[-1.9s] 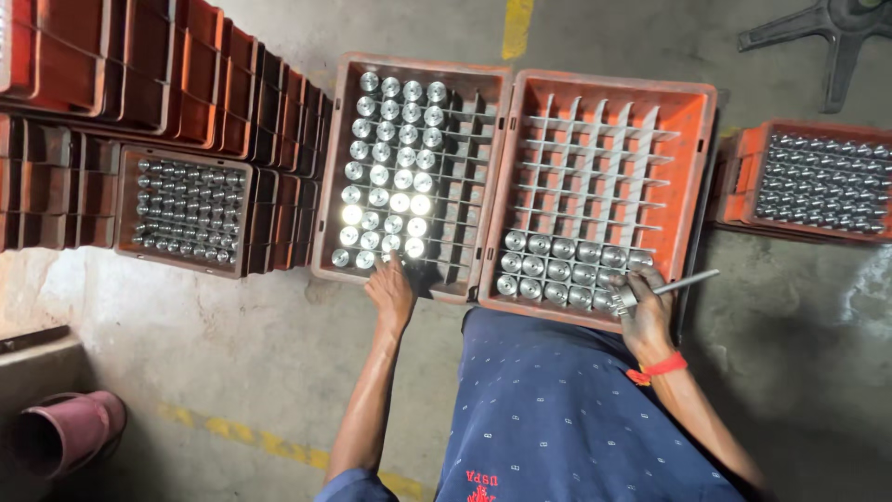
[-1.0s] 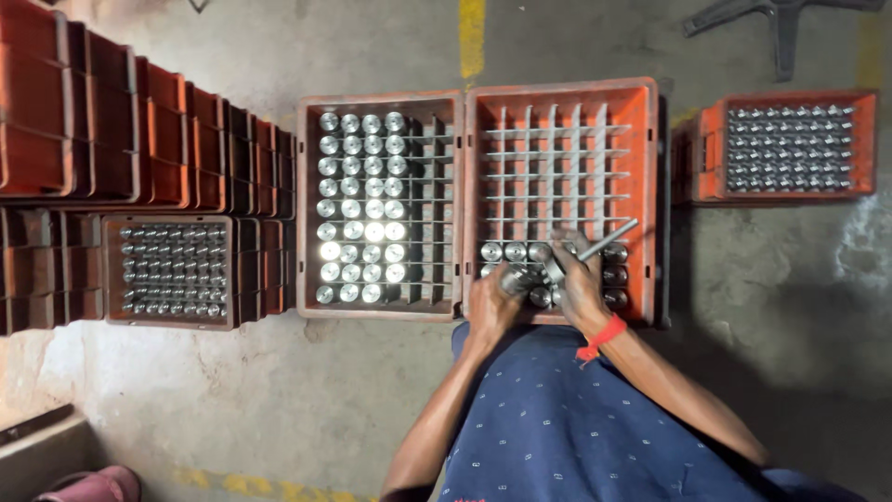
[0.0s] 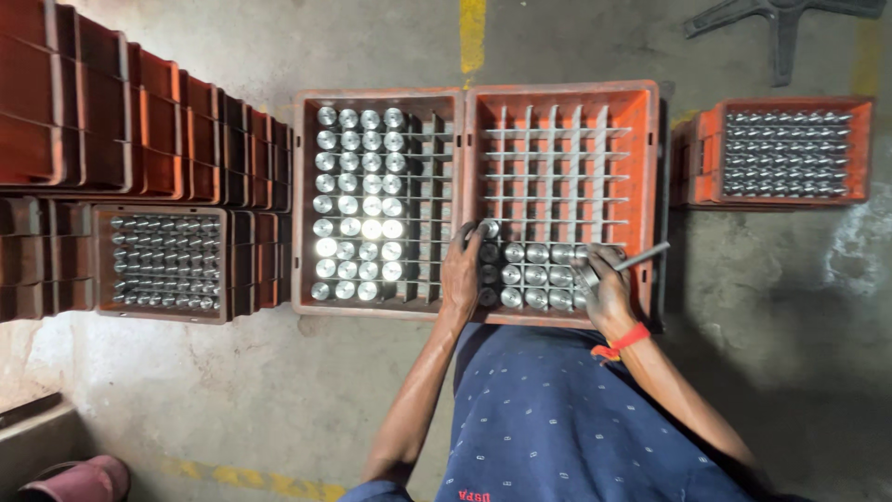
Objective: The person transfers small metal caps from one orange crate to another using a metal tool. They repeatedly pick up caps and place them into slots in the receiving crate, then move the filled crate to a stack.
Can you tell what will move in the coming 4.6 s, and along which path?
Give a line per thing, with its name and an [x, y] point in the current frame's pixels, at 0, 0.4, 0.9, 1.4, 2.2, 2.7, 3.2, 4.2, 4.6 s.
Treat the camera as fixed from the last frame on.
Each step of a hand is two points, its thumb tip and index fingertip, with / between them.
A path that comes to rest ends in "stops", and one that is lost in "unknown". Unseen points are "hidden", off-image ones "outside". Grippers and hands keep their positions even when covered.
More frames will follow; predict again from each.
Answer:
metal gauge tool with rod handle: [619, 265] [605, 280] [586, 273] [588, 267] [636, 274] [610, 286] [586, 258] [649, 254] [633, 281]
shiny cylindrical metal cap: [392, 271] [394, 268] [436, 256] [552, 300] [513, 229] stops
shiny cylindrical metal cap: [392, 250] [392, 250] [392, 250] [392, 250] [392, 250] [379, 257] [525, 292] [530, 231] [538, 230]
left hand: [471, 254]/[480, 225] [403, 280]/[377, 263] [466, 259]/[451, 257] [566, 317]/[554, 296] [467, 256]/[469, 236] [391, 263]/[367, 248] [539, 299]/[524, 280] [517, 255]/[539, 225] [404, 243]/[383, 218]
right hand: [590, 254]/[590, 247] [580, 272]/[580, 265] [558, 270]/[556, 261] [552, 264]/[547, 260] [605, 262]/[604, 255] [582, 279]/[578, 272] [552, 252]/[550, 244] [623, 242]/[622, 233] [607, 268]/[607, 261]

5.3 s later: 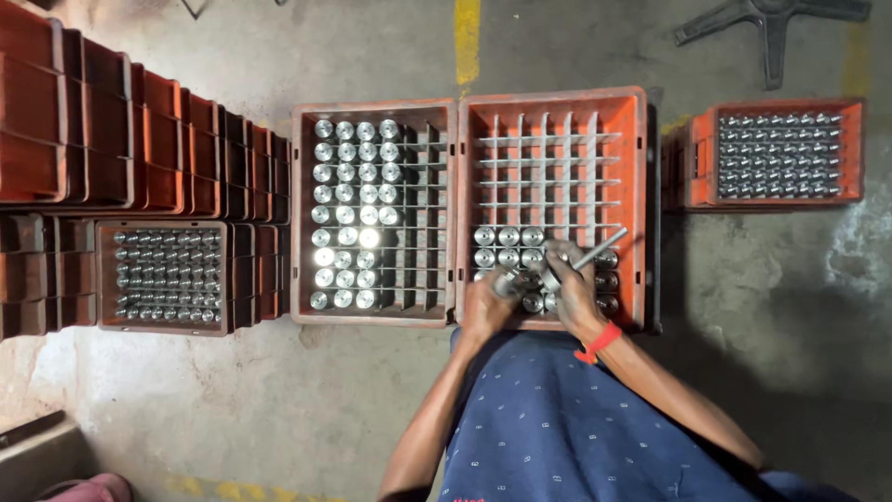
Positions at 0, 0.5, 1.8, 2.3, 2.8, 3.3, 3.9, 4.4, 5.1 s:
metal gauge tool with rod handle: [583, 259] [597, 261] [614, 289] [585, 261] [666, 248] [662, 279] [623, 293] [581, 255] [694, 249]
shiny cylindrical metal cap: [513, 284] [561, 299] [558, 233] stops
shiny cylindrical metal cap: [387, 215] [387, 215] [387, 235] [545, 298] [575, 263] [582, 232] stops
shiny cylindrical metal cap: [387, 194] [387, 194] [387, 194] [387, 194] [387, 194] [387, 194] [381, 203] [526, 291] [602, 237]
left hand: [522, 291]/[512, 271] [574, 319]/[563, 297] [383, 248]/[381, 219] [555, 313]/[545, 289] [580, 279]/[565, 248] [489, 240]/[487, 224] [400, 206]/[373, 192] [537, 302]/[522, 277] [587, 262]/[594, 227]
right hand: [550, 257]/[549, 247] [566, 259]/[562, 252] [585, 282]/[584, 275] [550, 260]/[547, 253] [635, 235]/[635, 224] [633, 267]/[632, 257] [596, 280]/[594, 273] [547, 250]/[547, 243] [663, 232]/[663, 223]

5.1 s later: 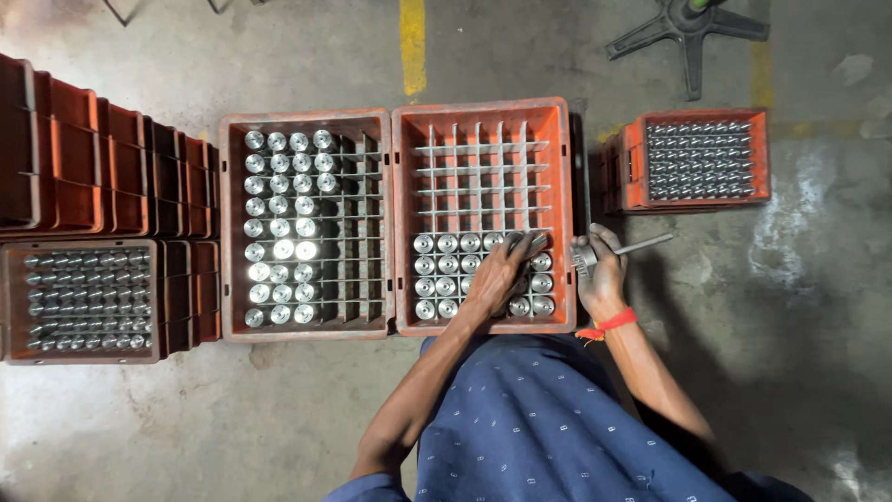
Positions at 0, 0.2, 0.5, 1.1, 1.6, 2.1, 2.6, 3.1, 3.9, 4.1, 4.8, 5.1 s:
metal gauge tool with rod handle: [619, 251] [613, 264] [602, 290] [558, 297] [515, 261] [567, 242] [554, 268] [561, 294] [515, 256] [513, 263] [573, 257] [581, 291]
shiny cylindrical metal cap: [328, 183] [328, 183] [328, 183] [333, 221] [477, 300] [444, 259] [421, 218] stops
shiny cylindrical metal cap: [325, 162] [325, 162] [325, 162] [325, 162] [325, 162] [325, 162] [325, 162] [329, 159] [472, 294] [482, 299] [444, 218] [445, 217]
left hand: [523, 267]/[528, 233] [515, 268]/[528, 242] [369, 211]/[361, 196] [346, 218]/[329, 214] [493, 315]/[483, 300] [451, 271]/[432, 247] [384, 235]/[383, 206] [345, 168]/[315, 138] [486, 307]/[474, 287] [499, 314]/[489, 295] [429, 230]/[443, 207] [341, 161]/[313, 128]
right hand: [591, 236]/[591, 228] [588, 251]/[587, 242] [576, 275]/[575, 267] [533, 289]/[529, 281] [483, 261]/[480, 254] [536, 240]/[533, 230] [532, 264]/[525, 253] [543, 280]/[535, 275] [483, 253]/[482, 246] [480, 263]/[475, 259] [548, 245]/[546, 237] [557, 278]/[554, 268]

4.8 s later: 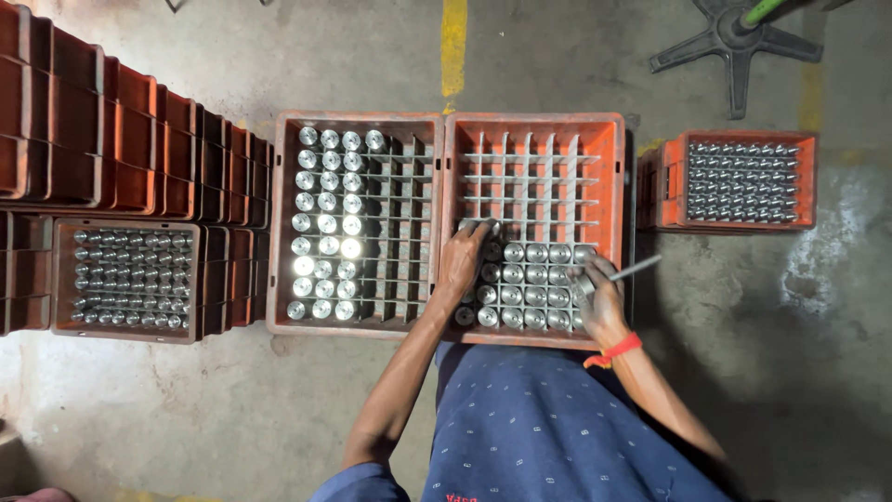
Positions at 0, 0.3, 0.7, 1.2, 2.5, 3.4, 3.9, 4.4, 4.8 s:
metal gauge tool with rod handle: [613, 276] [618, 311] [609, 331] [565, 271] [611, 298] [555, 271] [599, 274] [620, 286] [598, 287]
shiny cylindrical metal cap: [374, 139] [374, 139] [374, 143] [501, 298] [512, 226] stops
shiny cylindrical metal cap: [346, 290] [346, 290] [346, 290] [346, 290] [346, 290] [495, 306] [540, 303] [534, 226] [534, 226]
left hand: [469, 239]/[486, 217] [389, 165]/[365, 131] [391, 148]/[363, 129] [511, 305]/[502, 282] [395, 296]/[376, 267] [508, 313]/[492, 287] [554, 317]/[536, 286] [499, 264]/[504, 241] [339, 299]/[324, 277]
right hand: [588, 262]/[587, 254] [594, 295]/[592, 286] [586, 316]/[583, 305] [534, 261]/[532, 253] [583, 287]/[582, 280] [525, 267]/[523, 259] [572, 265]/[570, 256] [594, 275]/[593, 267] [572, 280]/[570, 274]

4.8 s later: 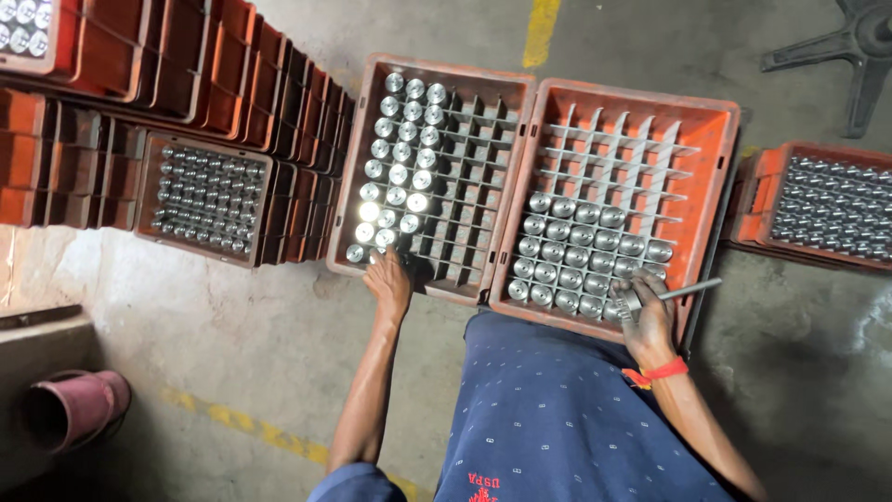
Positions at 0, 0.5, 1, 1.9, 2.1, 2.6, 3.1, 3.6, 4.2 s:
metal gauge tool with rod handle: [665, 294] [653, 305] [639, 282] [702, 305] [697, 311] [652, 299] [631, 271] [691, 282] [714, 308]
shiny cylindrical metal cap: [405, 264] [410, 266] [586, 306] [640, 220] stops
shiny cylindrical metal cap: [408, 223] [408, 223] [408, 223] [408, 223] [408, 223] [398, 232] [573, 296] [620, 299] [670, 224]
left hand: [394, 256]/[384, 232] [400, 267]/[384, 246] [589, 330]/[585, 315] [572, 255]/[586, 227] [469, 245]/[456, 219] [408, 238]/[387, 226] [579, 311]/[574, 291] [630, 323]/[618, 288] [565, 245]/[570, 227]
right hand: [636, 282]/[636, 275] [625, 292]/[623, 284] [605, 267]/[604, 262] [676, 287]/[679, 278] [667, 293]/[670, 283] [623, 286]/[622, 277] [597, 261]/[598, 253] [662, 264]/[663, 255] [691, 287]/[694, 278]

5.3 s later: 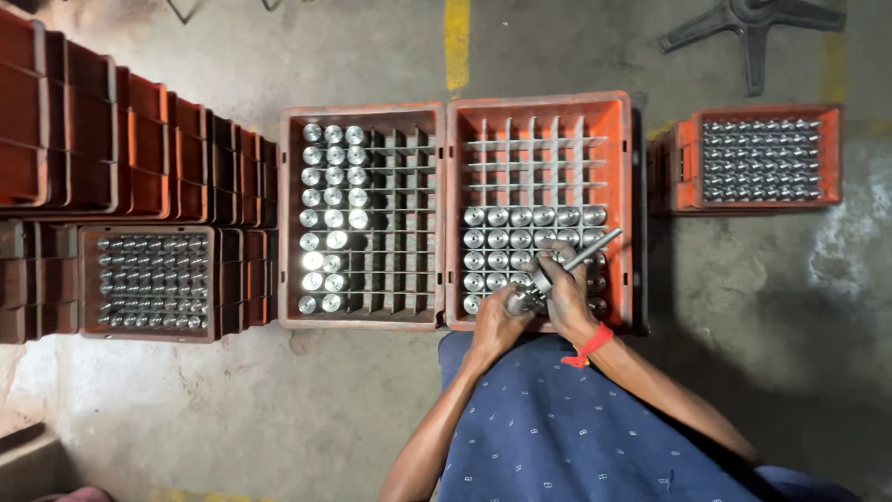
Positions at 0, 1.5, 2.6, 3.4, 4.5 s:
metal gauge tool with rod handle: [574, 261] [611, 292] [588, 268] [658, 253] [580, 270]
shiny cylindrical metal cap: [520, 301] [474, 193] stops
shiny cylindrical metal cap: [358, 219] [358, 219] [547, 302] [471, 174] [475, 169]
shiny cylindrical metal cap: [357, 198] [357, 198] [357, 198] [357, 198] [470, 257]
left hand: [530, 312]/[521, 291] [372, 224]/[346, 205] [560, 320]/[549, 302] [459, 186]/[475, 156] [491, 260]/[478, 255]
right hand: [541, 258]/[540, 250] [586, 282]/[585, 274] [554, 265]/[550, 260] [635, 236]/[634, 227] [552, 267]/[549, 257]

